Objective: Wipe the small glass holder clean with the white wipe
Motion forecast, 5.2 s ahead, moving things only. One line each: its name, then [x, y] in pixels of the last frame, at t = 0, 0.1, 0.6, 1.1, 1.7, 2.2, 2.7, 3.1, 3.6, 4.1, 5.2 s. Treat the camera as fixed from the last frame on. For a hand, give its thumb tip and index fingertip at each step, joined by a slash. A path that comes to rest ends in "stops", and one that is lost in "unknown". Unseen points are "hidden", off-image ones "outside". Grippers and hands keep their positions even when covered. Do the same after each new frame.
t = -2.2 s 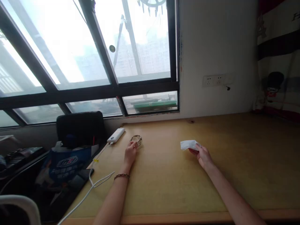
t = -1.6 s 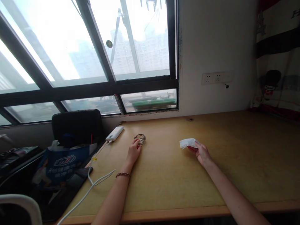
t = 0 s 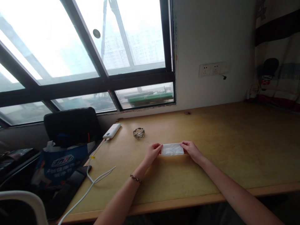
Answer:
white wipe: [172, 149] [170, 150] [162, 156] [133, 163] [135, 160] [135, 160] [135, 160] [135, 160] [135, 160] [135, 160] [173, 143]
left hand: [163, 145]/[163, 150] [160, 145]/[160, 149] [168, 165]/[170, 158] [138, 168]/[142, 163] [163, 144]/[166, 139] unknown
right hand: [180, 144]/[179, 147] [179, 145]/[179, 147] [181, 145]/[181, 147] [180, 145]/[181, 148] [175, 144]/[172, 138] [172, 143]/[169, 136] [171, 143]/[169, 136] [172, 142]/[168, 138] [173, 142]/[170, 138] [176, 139]/[173, 141] [175, 143]/[174, 143]

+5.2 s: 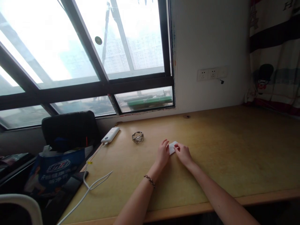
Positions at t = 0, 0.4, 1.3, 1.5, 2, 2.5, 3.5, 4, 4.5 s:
small clear glass holder: [137, 137] [137, 137] [137, 137] [137, 137] [137, 137] [138, 137] [174, 138] [177, 145] [169, 141]
white wipe: [172, 148] [171, 146] [176, 140] [175, 142] [174, 142] [173, 149] [179, 144] [177, 142] [178, 146]
left hand: [168, 146]/[170, 142] [168, 147]/[167, 150] [178, 148]/[176, 142] [172, 143]/[174, 145] [167, 143]/[168, 140] [141, 141]/[140, 135] [175, 149]/[179, 145] [172, 143]/[174, 144] [173, 146]/[170, 143]
right hand: [175, 147]/[173, 147] [173, 148]/[172, 150] [177, 142]/[175, 143] [178, 142]/[175, 143] [178, 141]/[176, 142] [176, 144]/[176, 144] [180, 140]/[176, 139] [180, 140]/[178, 140] [184, 138]/[176, 141]

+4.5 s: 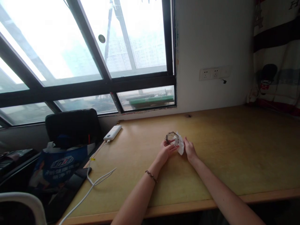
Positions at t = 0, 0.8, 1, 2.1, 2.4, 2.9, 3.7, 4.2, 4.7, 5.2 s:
small clear glass holder: [172, 139] [178, 145] [177, 142] [177, 144] [177, 147] [177, 143] [177, 142] [177, 147] [179, 142] [178, 147]
white wipe: [180, 144] [179, 136] [181, 147] [179, 152] [178, 141] [179, 150] [181, 151] [179, 137] [183, 149] [179, 141]
left hand: [174, 145]/[172, 142] [179, 148]/[177, 145] [180, 149]/[176, 143] [179, 148]/[178, 147] [176, 146]/[177, 148] [178, 147]/[178, 146] [180, 148]/[179, 146] [173, 142]/[178, 147] [182, 149]/[180, 143] [177, 147]/[178, 150]
right hand: [185, 136]/[178, 139] [182, 140]/[181, 136] [180, 142]/[180, 140] [179, 146]/[179, 147] [180, 142]/[179, 140] [179, 144]/[180, 146] [179, 145]/[180, 147] [180, 142]/[180, 141] [181, 143]/[182, 146] [180, 142]/[180, 143]

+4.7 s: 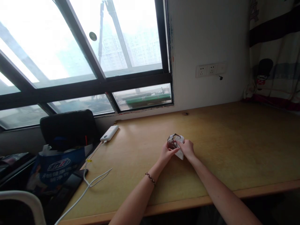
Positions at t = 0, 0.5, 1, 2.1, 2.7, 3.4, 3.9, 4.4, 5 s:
small clear glass holder: [174, 141] [173, 146] [174, 145] [174, 148] [173, 144] [172, 146] [173, 143] [175, 155] [175, 141]
white wipe: [180, 148] [175, 140] [178, 148] [175, 143] [177, 151] [177, 147] [176, 150] [172, 147] [178, 145]
left hand: [178, 148]/[176, 142] [173, 146]/[175, 149] [173, 145]/[175, 148] [172, 147]/[172, 153] [173, 143]/[173, 143] [165, 140]/[174, 147] [172, 145]/[174, 148] [171, 146]/[174, 152] [168, 140]/[173, 142]
right hand: [178, 141]/[179, 144] [176, 140]/[177, 141] [176, 144]/[177, 145] [174, 143]/[174, 144] [176, 143]/[177, 146] [176, 142]/[177, 144] [177, 143]/[177, 145] [173, 147]/[172, 148] [177, 139]/[176, 142]

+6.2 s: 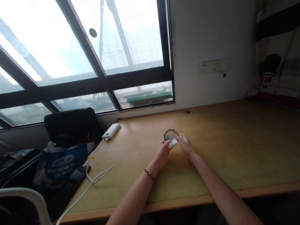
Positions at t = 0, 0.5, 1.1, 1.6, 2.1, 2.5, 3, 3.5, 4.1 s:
small clear glass holder: [171, 136] [177, 137] [179, 140] [178, 138] [177, 141] [175, 141] [174, 140] [177, 139] [177, 137]
white wipe: [172, 143] [173, 144] [174, 133] [172, 137] [174, 142] [171, 141] [169, 141] [176, 141] [175, 141]
left hand: [171, 140]/[172, 139] [175, 144]/[176, 142] [174, 147]/[180, 141] [185, 151]/[182, 138] [182, 151]/[182, 150] [187, 153]/[184, 144] [182, 147]/[177, 147] [184, 149]/[183, 148] [183, 148]/[183, 146]

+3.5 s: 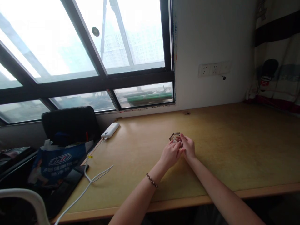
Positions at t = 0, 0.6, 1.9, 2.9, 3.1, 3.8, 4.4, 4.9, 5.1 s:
white wipe: [176, 141] [175, 142] [168, 143] [177, 138] [171, 134] [175, 138] [177, 140] [166, 135] [167, 133]
left hand: [184, 150]/[183, 149] [182, 148]/[183, 146] [167, 137]/[168, 136] [179, 148]/[184, 140] [175, 144]/[177, 135] [179, 149]/[183, 141] [180, 151]/[184, 144] [169, 141]/[172, 134] [168, 141]/[172, 134]
right hand: [182, 136]/[179, 137] [181, 136]/[179, 135] [185, 132]/[182, 131] [184, 133]/[182, 133] [184, 133]/[182, 132] [182, 134]/[181, 134] [185, 134]/[183, 133] [179, 137]/[177, 134] [176, 138]/[174, 136]

